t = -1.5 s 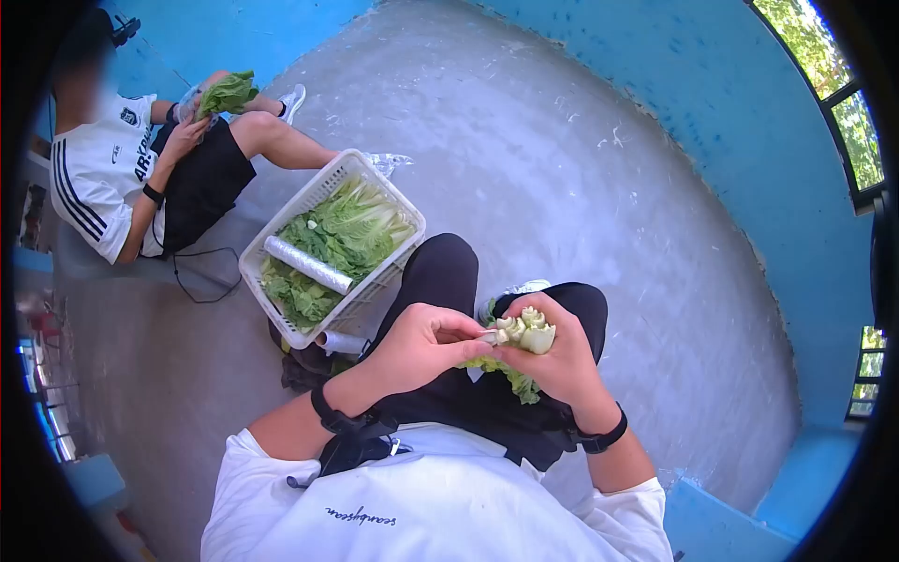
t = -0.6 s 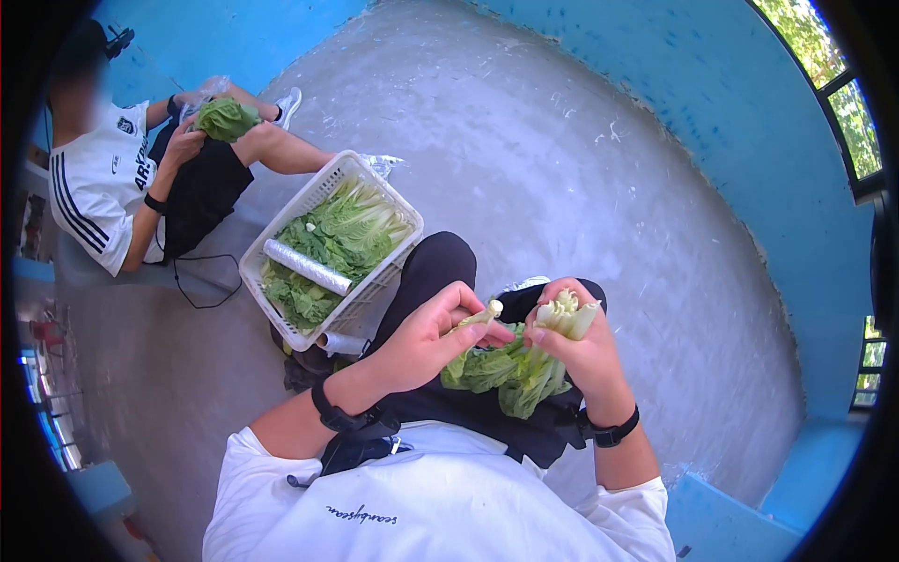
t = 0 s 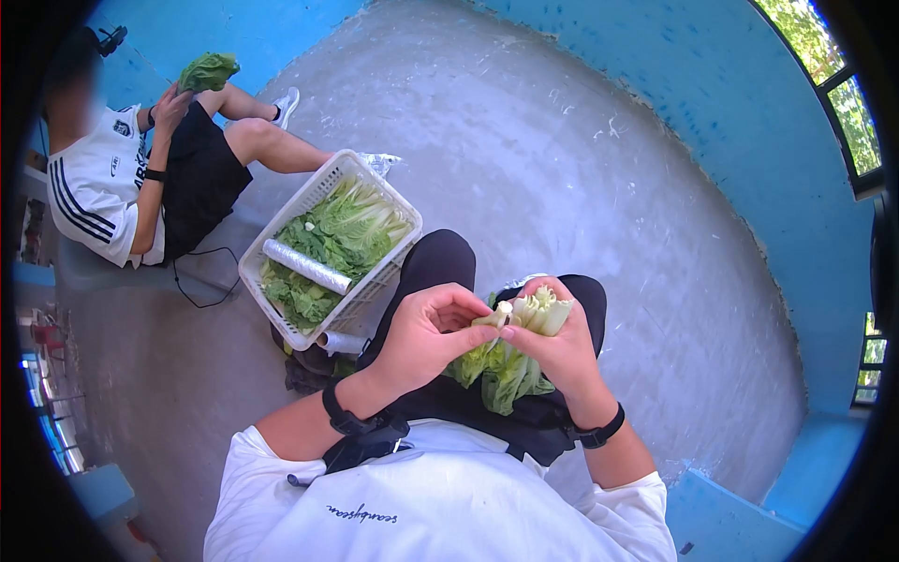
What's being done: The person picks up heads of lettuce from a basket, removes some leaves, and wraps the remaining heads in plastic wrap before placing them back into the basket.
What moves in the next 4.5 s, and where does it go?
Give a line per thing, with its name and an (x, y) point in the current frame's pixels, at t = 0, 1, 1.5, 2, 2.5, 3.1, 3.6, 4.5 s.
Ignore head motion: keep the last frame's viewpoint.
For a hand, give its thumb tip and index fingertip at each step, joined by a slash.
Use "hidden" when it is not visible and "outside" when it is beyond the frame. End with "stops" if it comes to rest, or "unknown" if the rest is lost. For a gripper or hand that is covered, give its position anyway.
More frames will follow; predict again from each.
bunch of green lettuce: (523, 348) (547, 349) (524, 354) (501, 364) (533, 338) (523, 323) (574, 310) (565, 299)
small lettuce stalk: (487, 325) (366, 295) (252, 379) hidden hidden hidden hidden hidden
left hand: (491, 334)/(486, 317) (367, 300)/(367, 288) (243, 370)/(246, 374) (430, 334)/(421, 225) (547, 366)/(557, 267) (539, 353)/(540, 294) (497, 336)/(515, 288) (350, 264)/(374, 264)
right hand: (502, 327)/(520, 298) (538, 341)/(551, 315) (539, 339)/(549, 303) (530, 336)/(543, 290) (541, 334)/(560, 291) (526, 324)/(555, 280) (663, 238)/(655, 232) (658, 241)/(651, 232)

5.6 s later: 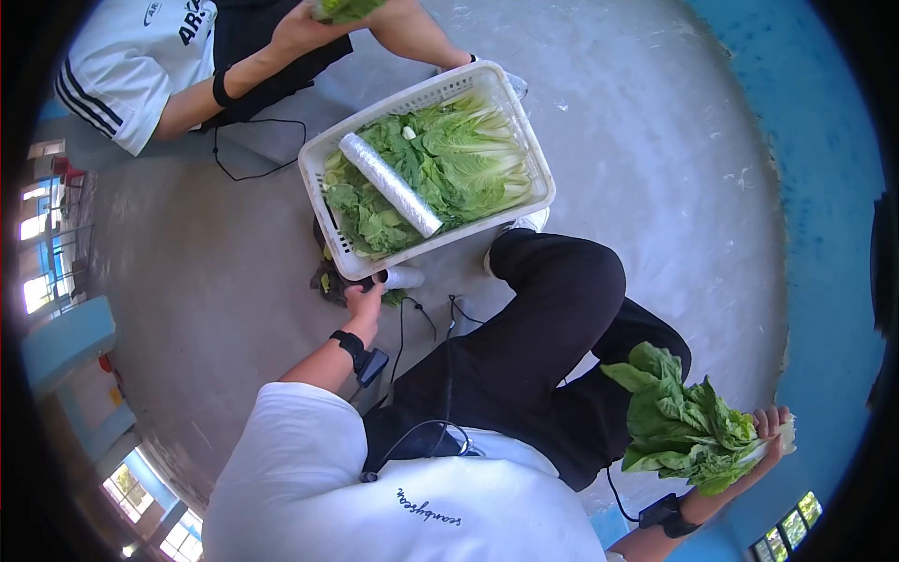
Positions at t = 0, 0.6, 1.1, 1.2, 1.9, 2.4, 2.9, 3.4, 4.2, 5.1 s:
bunch of green lettuce: (695, 429) (694, 434) (696, 431) (695, 428) (693, 434) (690, 441) (692, 514) (714, 527) (717, 510) (705, 551)
roll of plastic wrap: (391, 184) (391, 184) (391, 184) (391, 184) (391, 181) (379, 178) (626, 325) (737, 448) (698, 446) (691, 439)
left hand: (381, 281)/(362, 282) (401, 277)/(379, 271) (388, 290)/(375, 293) (380, 287)/(367, 293) (410, 184)/(375, 184) (387, 185)/(374, 185) (606, 401)/(614, 302) (682, 516)/(729, 450) (644, 506)/(692, 462) (669, 496)/(685, 450)
right hand: (776, 436)/(783, 418) (780, 436)/(786, 418) (780, 436)/(786, 414) (781, 434)/(787, 411) (781, 427)/(785, 409) (780, 425)/(786, 408) (737, 495)/(751, 458) (752, 498)/(767, 478) (754, 479)/(765, 466) (726, 534)/(747, 517)

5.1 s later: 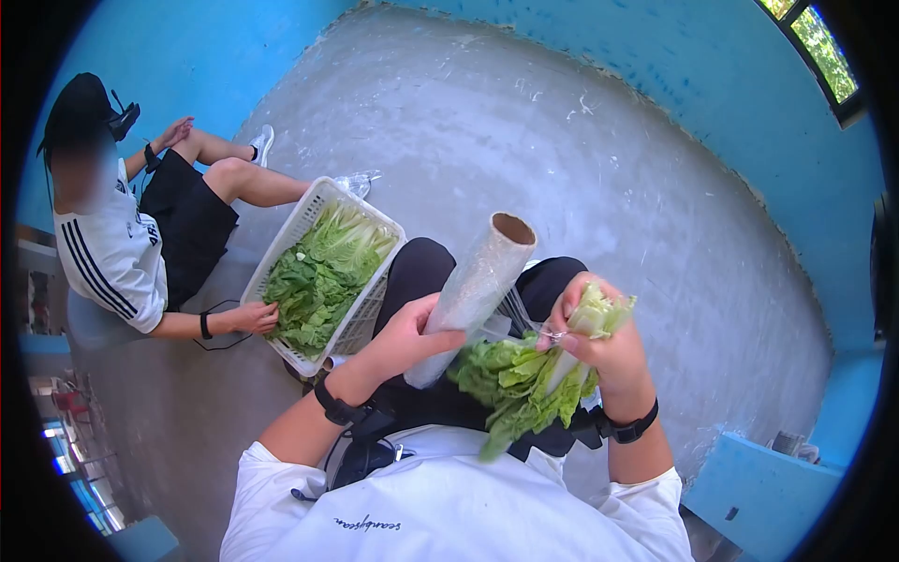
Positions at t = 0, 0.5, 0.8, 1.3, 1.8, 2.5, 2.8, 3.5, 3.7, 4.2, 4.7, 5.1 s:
bunch of green lettuce: (545, 371) (561, 372) (575, 385) (563, 364) (527, 331) (494, 353) (472, 359) (471, 357) (468, 358) (458, 360) (482, 385) (507, 383)
roll of plastic wrap: (471, 298) (444, 316) (423, 312) (391, 360) (373, 309) (408, 301) (416, 303) (421, 304) (418, 308) (422, 314) (390, 330) (383, 335)
left hand: (466, 343)/(471, 308) (450, 364)/(468, 323) (438, 352)/(438, 324) (388, 430)/(406, 365) (376, 298)/(386, 289) (414, 316)/(409, 274) (427, 331)/(413, 283) (443, 335)/(425, 288) (437, 343)/(420, 292) (440, 345)/(420, 296) (392, 331)/(404, 317) (376, 334)/(395, 317)
right hand: (556, 341)/(570, 311) (585, 320)/(591, 287) (585, 331)/(586, 302) (546, 305)/(543, 296) (528, 260)/(529, 252) (483, 316)/(488, 298) (459, 331)/(465, 314) (453, 335)/(455, 311) (451, 335)/(458, 318) (443, 338)/(451, 318) (478, 366)/(486, 343) (518, 350)/(522, 322)

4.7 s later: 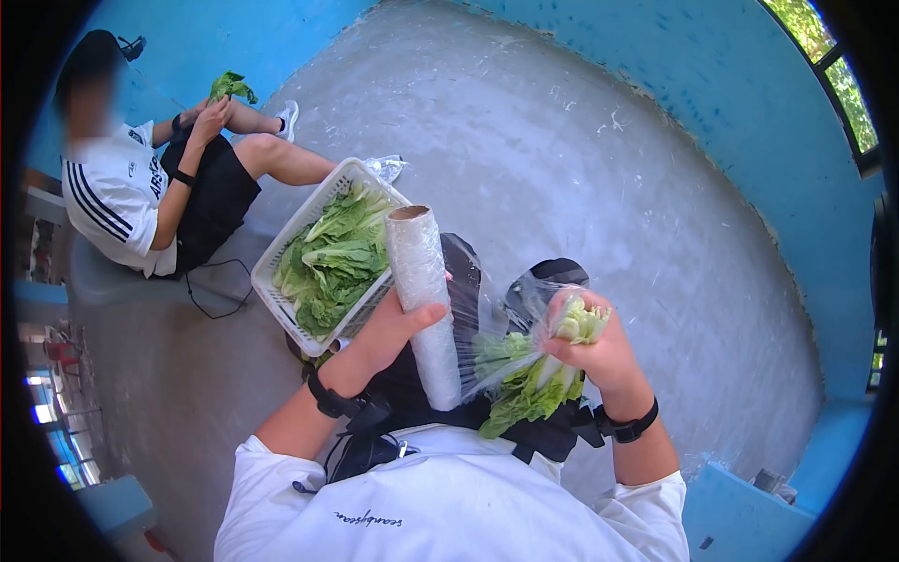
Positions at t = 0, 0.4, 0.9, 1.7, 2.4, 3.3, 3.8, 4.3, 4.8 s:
bunch of green lettuce: (545, 371) (572, 371) (603, 376) (578, 332) (562, 277) (529, 281) (547, 290) (531, 325) (523, 321)
roll of plastic wrap: (424, 306) (414, 311) (406, 318) (368, 322) (481, 366) (526, 416) (470, 303) (459, 300) (406, 271)
left hand: (438, 301)/(446, 290) (418, 301)/(437, 288) (394, 305)/(429, 304) (330, 350)/(424, 280) (446, 460)/(576, 378) (469, 482)/(528, 460) (490, 328)/(499, 299) (480, 318)/(474, 267) (429, 285)/(411, 246)
right hand: (544, 347)/(554, 320) (588, 331)/(593, 301) (611, 323)/(615, 303) (594, 267)/(590, 260) (596, 224)/(588, 224) (597, 230)/(591, 231) (589, 238)/(585, 239) (549, 274)/(554, 268) (568, 263)/(565, 259)

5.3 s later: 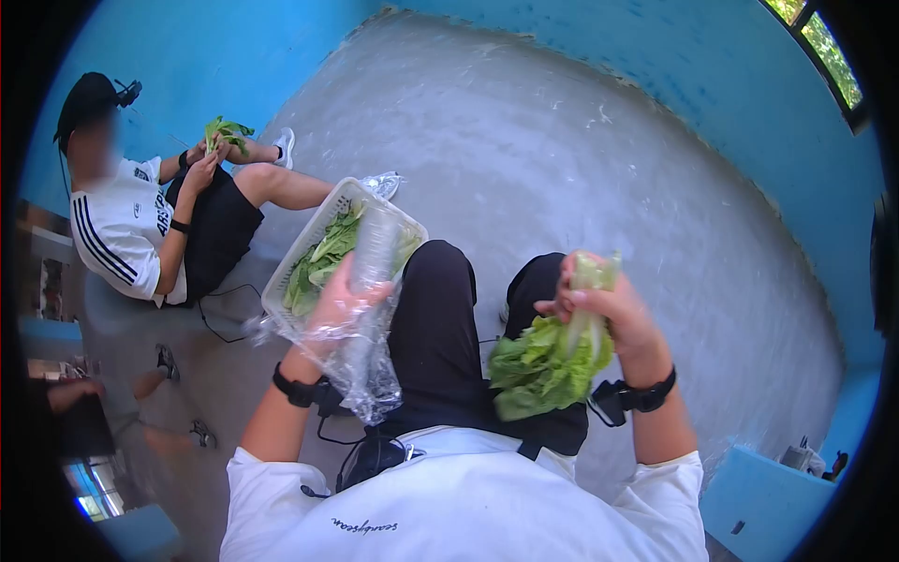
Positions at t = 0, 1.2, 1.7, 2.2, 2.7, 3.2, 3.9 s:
bunch of green lettuce: (565, 348) (562, 318) (532, 330) (541, 324) (551, 311) (590, 280) (495, 248)
roll of plastic wrap: (365, 298) (433, 294) (423, 324) (356, 279) (361, 268) (362, 301) (354, 300)
left hand: (390, 289)/(377, 259) (453, 301)/(446, 259) (417, 336)/(432, 297) (362, 280)/(353, 234) (370, 245)/(356, 214) (368, 249)/(373, 250) (347, 250)/(349, 238)
right hand: (571, 299)/(567, 277) (547, 311)/(535, 285) (510, 348)/(488, 331) (542, 330)/(535, 305) (559, 309)/(556, 285) (575, 222)/(574, 210) (452, 199)/(446, 203)

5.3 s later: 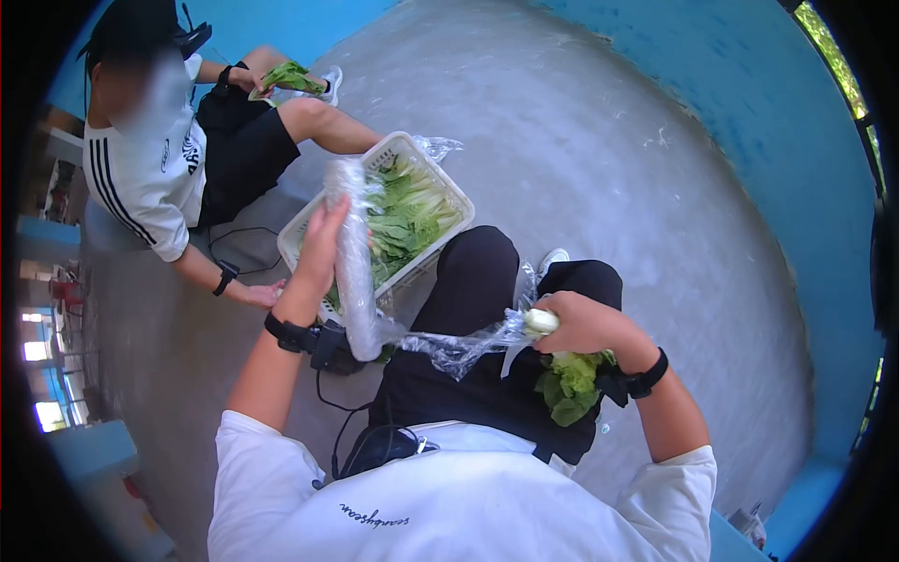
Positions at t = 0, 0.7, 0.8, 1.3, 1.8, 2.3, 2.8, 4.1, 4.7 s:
bunch of green lettuce: (566, 364) (577, 364) (572, 360) (573, 352) (639, 409) (613, 409) (604, 401) (599, 421) (603, 430)
sheet of clear plastic wrap: (466, 343) (501, 335) (500, 330) (517, 315) (576, 358) (546, 364) (547, 367) (548, 355) (550, 345)
left hand: (341, 195)/(352, 201) (353, 235)/(334, 219) (362, 240)/(339, 220) (482, 305)/(487, 278) (507, 347)/(506, 336) (501, 335)/(504, 325) (508, 356)/(512, 310) (518, 327)/(516, 321) (505, 306)/(502, 301)
right hand: (541, 348)/(537, 329) (561, 356)/(562, 338) (560, 351)/(563, 334) (568, 333)/(570, 318) (667, 369)/(667, 353) (615, 390)/(607, 363) (603, 370)/(600, 361) (591, 403)/(590, 390) (599, 415)/(596, 403)

